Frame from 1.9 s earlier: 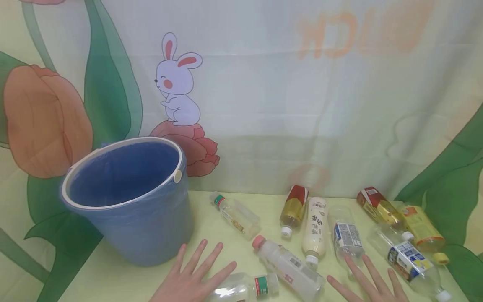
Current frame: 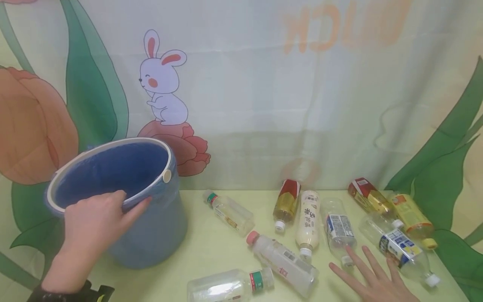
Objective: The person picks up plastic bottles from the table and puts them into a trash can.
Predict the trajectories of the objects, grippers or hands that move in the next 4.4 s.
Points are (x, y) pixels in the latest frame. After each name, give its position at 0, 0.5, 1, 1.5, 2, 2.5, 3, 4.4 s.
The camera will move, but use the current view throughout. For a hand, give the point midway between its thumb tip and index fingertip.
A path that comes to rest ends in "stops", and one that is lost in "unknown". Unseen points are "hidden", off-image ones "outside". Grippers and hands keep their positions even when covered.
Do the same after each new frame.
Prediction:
blue trash can with white rim: (122, 201) (137, 201) (164, 203) (181, 203) (186, 202) stops
clear bottle with blue and yellow label: (398, 247) (398, 247) (398, 247) (398, 247) (394, 246) (390, 244) (389, 237) (293, 139)
left hand: (141, 203) (151, 207) (175, 213) (189, 215) (194, 214) (194, 214) (193, 215) (180, 218)
right hand: (316, 273) (320, 270) (326, 265) (330, 251) (336, 218) (352, 208) (355, 216) (276, 124)

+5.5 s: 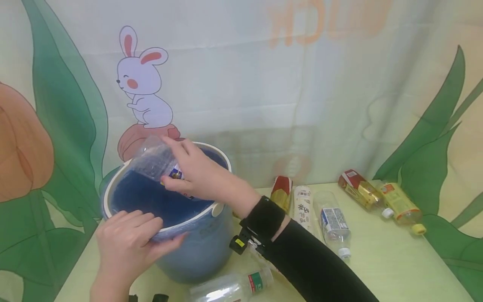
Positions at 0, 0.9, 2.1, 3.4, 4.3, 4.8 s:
clear bottle with blue and yellow label: (171, 170) (171, 197) hidden hidden hidden hidden
right hand: (167, 157) (168, 188) (239, 158) (313, 192) (309, 202) (315, 203)

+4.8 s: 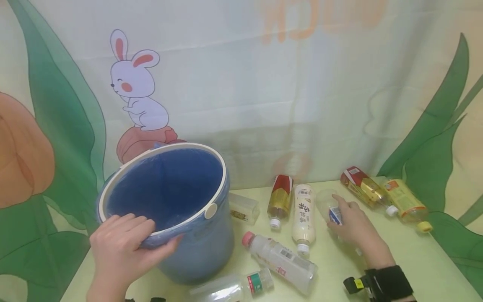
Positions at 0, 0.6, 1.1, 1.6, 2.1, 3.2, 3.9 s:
clear bottle with blue and white label: (337, 219) (338, 219) (342, 217) (343, 215) (345, 216) (306, 157) (237, 133)
right hand: (316, 202) (317, 200) (321, 198) (322, 197) (323, 196) (289, 141) (229, 122)

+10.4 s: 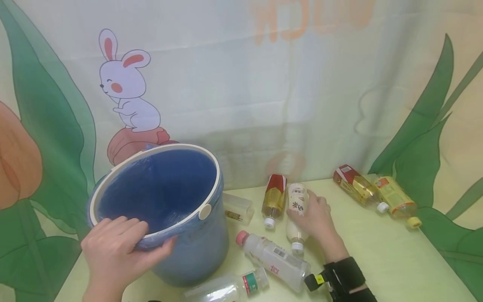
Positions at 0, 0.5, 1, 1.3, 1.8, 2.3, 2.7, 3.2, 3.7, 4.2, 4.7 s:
cream milk tea bottle: (297, 216) (300, 217) (308, 215) (312, 213) (314, 213) (316, 213) (320, 212) (324, 203) (325, 191) (312, 187) (251, 155)
right hand: (288, 195) (290, 200) (295, 199) (298, 199) (300, 198) (302, 198) (306, 196) (307, 185) (309, 174) (298, 168) (249, 141)

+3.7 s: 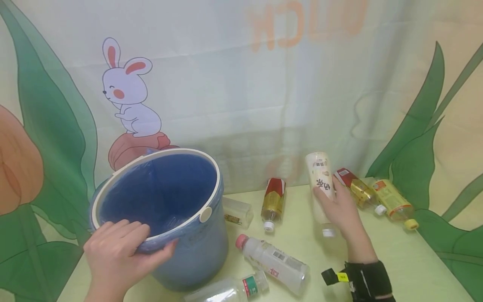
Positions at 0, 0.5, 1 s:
cream milk tea bottle: (322, 191) (311, 185) (257, 151)
right hand: (307, 177) (297, 171) (249, 145)

